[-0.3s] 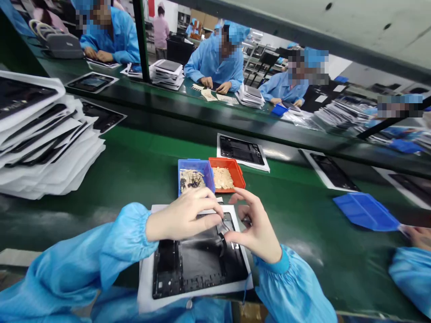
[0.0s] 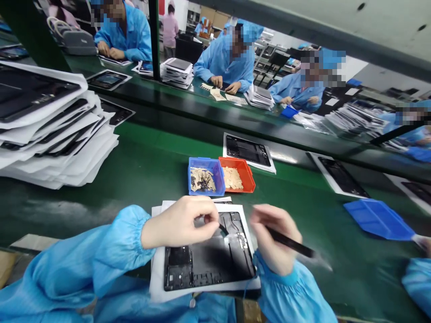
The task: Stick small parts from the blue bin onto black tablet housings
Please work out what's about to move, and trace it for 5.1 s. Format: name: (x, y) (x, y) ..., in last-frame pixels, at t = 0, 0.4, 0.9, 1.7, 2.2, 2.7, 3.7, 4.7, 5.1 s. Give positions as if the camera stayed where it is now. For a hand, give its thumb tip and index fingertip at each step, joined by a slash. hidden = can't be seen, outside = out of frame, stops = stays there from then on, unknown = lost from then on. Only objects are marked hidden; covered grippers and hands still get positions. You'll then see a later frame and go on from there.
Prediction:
black tweezers: (291, 243) (269, 249) (253, 240) (214, 207) (206, 212) (205, 211) (205, 215) (210, 212) (179, 236)
small black flex strip: (223, 229) (211, 221) (206, 214) (185, 209) (180, 211) (180, 210) (183, 212) stops
left hand: (214, 223)/(213, 230) (200, 213)/(199, 220) (200, 209)/(198, 217) (178, 212)/(176, 212) (168, 215)/(172, 216) (168, 215)/(172, 216) (171, 220)/(179, 213) (174, 219)/(184, 213) (165, 219)/(173, 211)
right hand: (252, 224)/(250, 201) (242, 236)/(240, 221) (236, 229)/(230, 219) (204, 205)/(201, 204) (192, 211)/(193, 214) (191, 210)/(193, 213) (191, 212)/(193, 215) (199, 209)/(199, 213) (182, 231)/(185, 231)

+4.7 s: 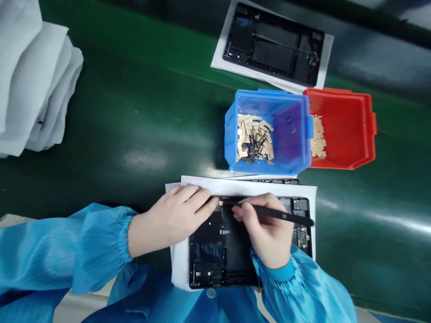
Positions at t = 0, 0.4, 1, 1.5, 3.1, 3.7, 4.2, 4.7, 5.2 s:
black tweezers: (273, 213) (210, 232) (212, 228) (331, 193) hidden hidden hidden (248, 135) (367, 132)
black tablet housing on white sheet: (244, 242) (244, 242) (244, 242) (243, 245) hidden (358, 57) stops
black tablet housing on white sheet: hidden hidden hidden hidden (244, 195) (237, 212) (231, 229) stops
left hand: (201, 208)/(217, 198) (188, 210)/(200, 197) (202, 225)/(212, 201) (225, 210)/(230, 198) (201, 208)/(217, 199) unknown
right hand: (248, 202)/(246, 207) (214, 228)/(219, 226) (218, 216)/(216, 219) (316, 191)/(312, 189) unknown

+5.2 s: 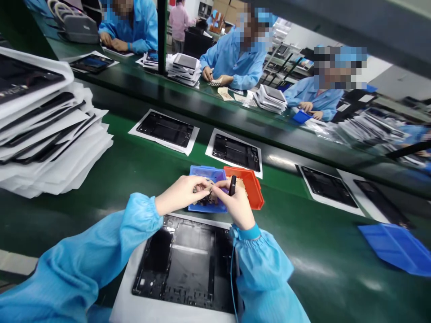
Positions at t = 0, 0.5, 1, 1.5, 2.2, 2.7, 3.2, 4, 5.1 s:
black tweezers: (232, 186) (245, 206) (269, 188) (268, 199) (276, 210) (322, 245) (312, 294) (239, 246) (197, 223)
small black flex strip: (211, 187) (227, 190) (242, 186) (247, 194) (256, 199) (270, 228) (211, 235) (193, 222) (171, 216)
left hand: (209, 190)/(211, 190) (226, 194)/(228, 184) (233, 190)/(236, 191) (245, 191)/(244, 192) (244, 184)/(243, 187) (248, 185)/(242, 184) (207, 226)/(199, 238) (185, 221)/(184, 230) (160, 217)/(160, 220)
right hand: (212, 185)/(212, 188) (230, 194)/(227, 190) (252, 184)/(250, 186) (250, 196)/(247, 195) (266, 202)/(261, 203) (285, 227)/(290, 210) (308, 279)/(255, 239) (219, 236)/(216, 225) (183, 216)/(182, 221)

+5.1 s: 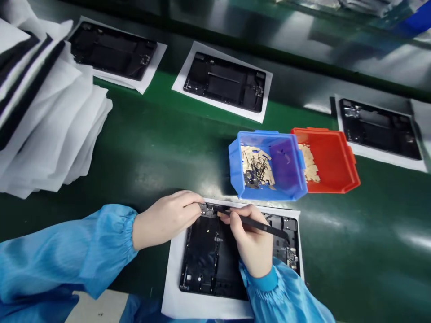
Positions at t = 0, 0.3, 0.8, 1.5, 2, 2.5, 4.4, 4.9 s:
black tweezers: (256, 224) (256, 224) (252, 222) (258, 225) (289, 248) (229, 227) hidden hidden
black tablet housing on white sheet: (232, 254) (232, 254) (232, 254) (232, 254) (232, 254) (232, 254) (232, 103) (234, 113)
black tablet housing on white sheet: (379, 128) (379, 128) (379, 128) (379, 128) (379, 128) (379, 128) (377, 107) outside
small black flex strip: (214, 211) (214, 211) (213, 210) (217, 210) (223, 210) hidden hidden hidden
left hand: (199, 213)/(199, 214) (200, 213)/(200, 215) (199, 214)/(202, 214) (196, 215)/(210, 205) (200, 213)/(219, 208) (198, 228)/(208, 212) (244, 70)/(237, 76) (237, 80)/(240, 81)
right hand: (231, 211)/(230, 218) (229, 211)/(228, 216) (227, 210)/(227, 214) (232, 211)/(231, 215) (253, 220)/(245, 219) (225, 216)/(223, 219) (363, 129)/(365, 130) unknown

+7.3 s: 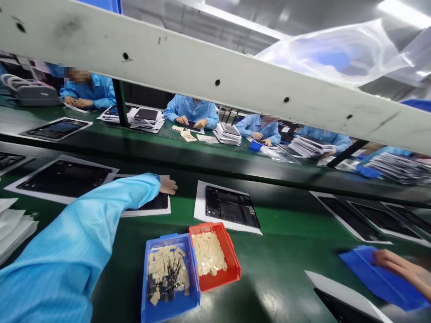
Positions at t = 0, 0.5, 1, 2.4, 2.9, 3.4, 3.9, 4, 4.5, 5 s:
black tweezers: hidden hidden hidden (171, 242) (184, 260) (184, 262) (183, 263) (172, 292) outside hidden
black tablet housing on white sheet: (145, 197) (159, 197) outside stops
small black flex strip: hidden hidden hidden hidden hidden hidden hidden (150, 262) outside outside
left hand: (174, 196)/(175, 193) (187, 198)/(188, 197) (171, 282)/(200, 277) (131, 312)/(140, 297) (161, 259)/(166, 253) unknown

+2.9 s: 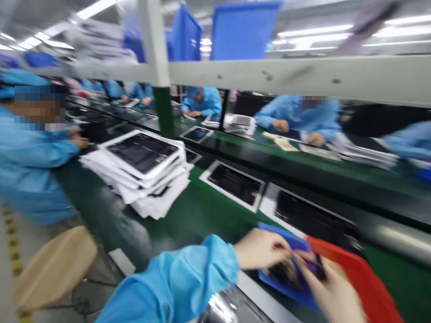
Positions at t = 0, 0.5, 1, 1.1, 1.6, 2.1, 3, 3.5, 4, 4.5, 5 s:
black tweezers: (319, 266) (323, 266) (327, 266) (311, 283) outside outside outside outside outside outside hidden
small black flex strip: hidden hidden hidden (284, 247) (302, 286) (307, 295) (305, 290) (305, 287) (321, 321) outside hidden

